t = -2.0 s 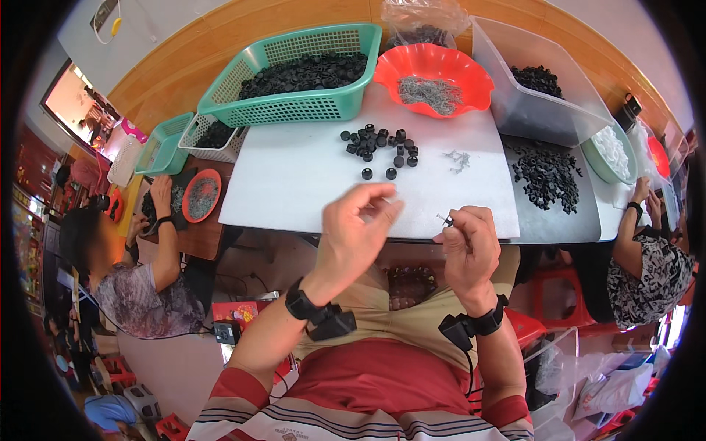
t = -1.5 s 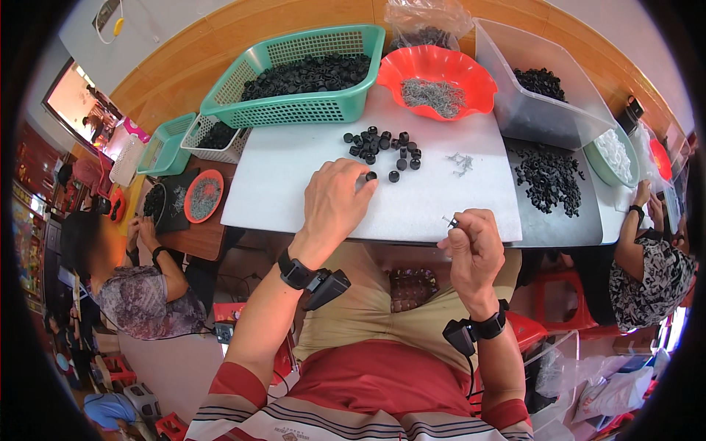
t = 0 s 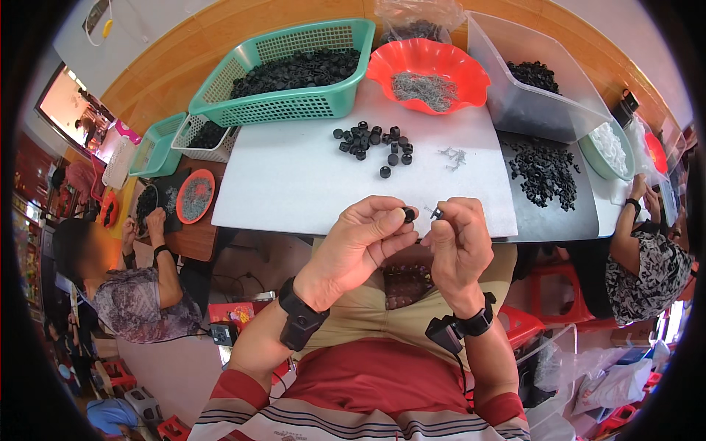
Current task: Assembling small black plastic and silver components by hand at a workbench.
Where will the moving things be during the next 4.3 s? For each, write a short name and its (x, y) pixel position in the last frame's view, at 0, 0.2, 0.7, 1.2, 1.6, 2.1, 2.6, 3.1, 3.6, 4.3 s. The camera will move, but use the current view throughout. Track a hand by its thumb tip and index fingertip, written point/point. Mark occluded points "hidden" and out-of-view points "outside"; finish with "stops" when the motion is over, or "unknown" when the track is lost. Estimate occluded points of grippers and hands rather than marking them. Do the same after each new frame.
small black insert with silver pin: (437, 213) (432, 219) (421, 221) (417, 222) (420, 224) (421, 224) (421, 229) (425, 236) stops
black round plastic cap: (408, 214) (406, 213) (410, 215) (410, 219) (415, 222) (417, 224) (419, 228) (423, 235) (426, 238) (430, 238)
left hand: (392, 213)/(399, 204) (389, 211)/(398, 201) (390, 212)/(402, 204) (394, 216)/(405, 207) (400, 219)/(411, 212) (403, 221)/(414, 217) (406, 225)/(415, 220) (413, 233)/(421, 227) (416, 238)/(425, 229) (419, 238)/(426, 230)
right hand: (431, 219)/(439, 207) (425, 226)/(434, 213) (419, 226)/(423, 212) (415, 229)/(420, 216) (416, 232)/(426, 220) (422, 232)/(427, 218) (423, 236)/(428, 224) (425, 242)/(431, 231) (426, 243)/(434, 234) (424, 245)/(437, 233)

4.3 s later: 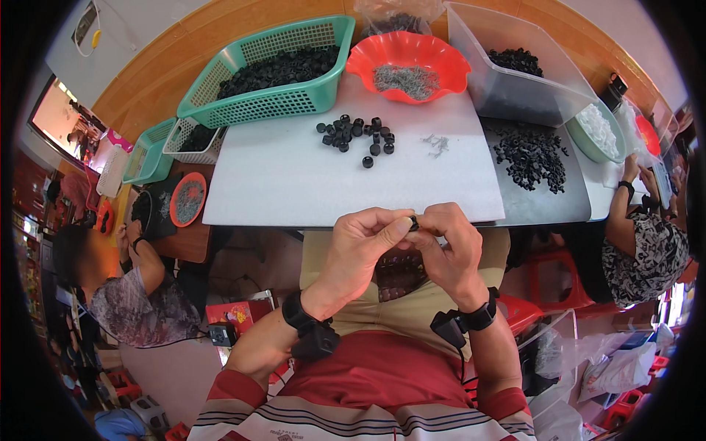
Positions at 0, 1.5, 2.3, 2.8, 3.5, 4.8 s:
black round plastic cap: (413, 223) (364, 181) hidden hidden hidden hidden
left hand: (403, 224)/(410, 217) (362, 191)/(366, 181) (301, 141)/(294, 126) (337, 150)/(334, 136) (338, 156)/(338, 139) (338, 159)/(333, 149)
right hand: (409, 231)/(421, 218) (426, 202)/(428, 193) stops

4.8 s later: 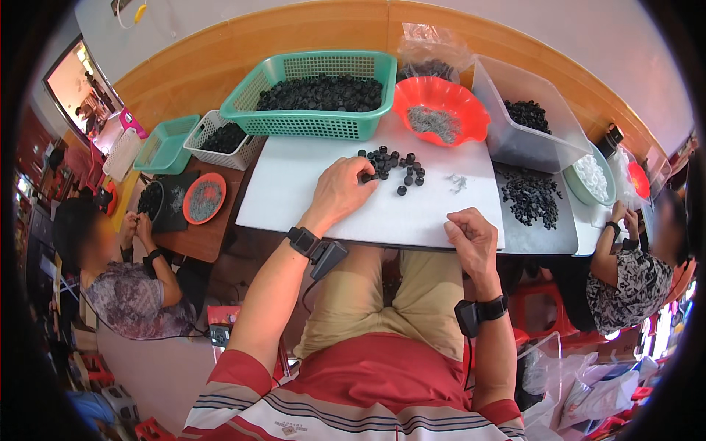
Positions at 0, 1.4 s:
black round plastic cap: (365, 178) (385, 176)
right hand: (446, 225)/(448, 221) (460, 190)/(452, 182)

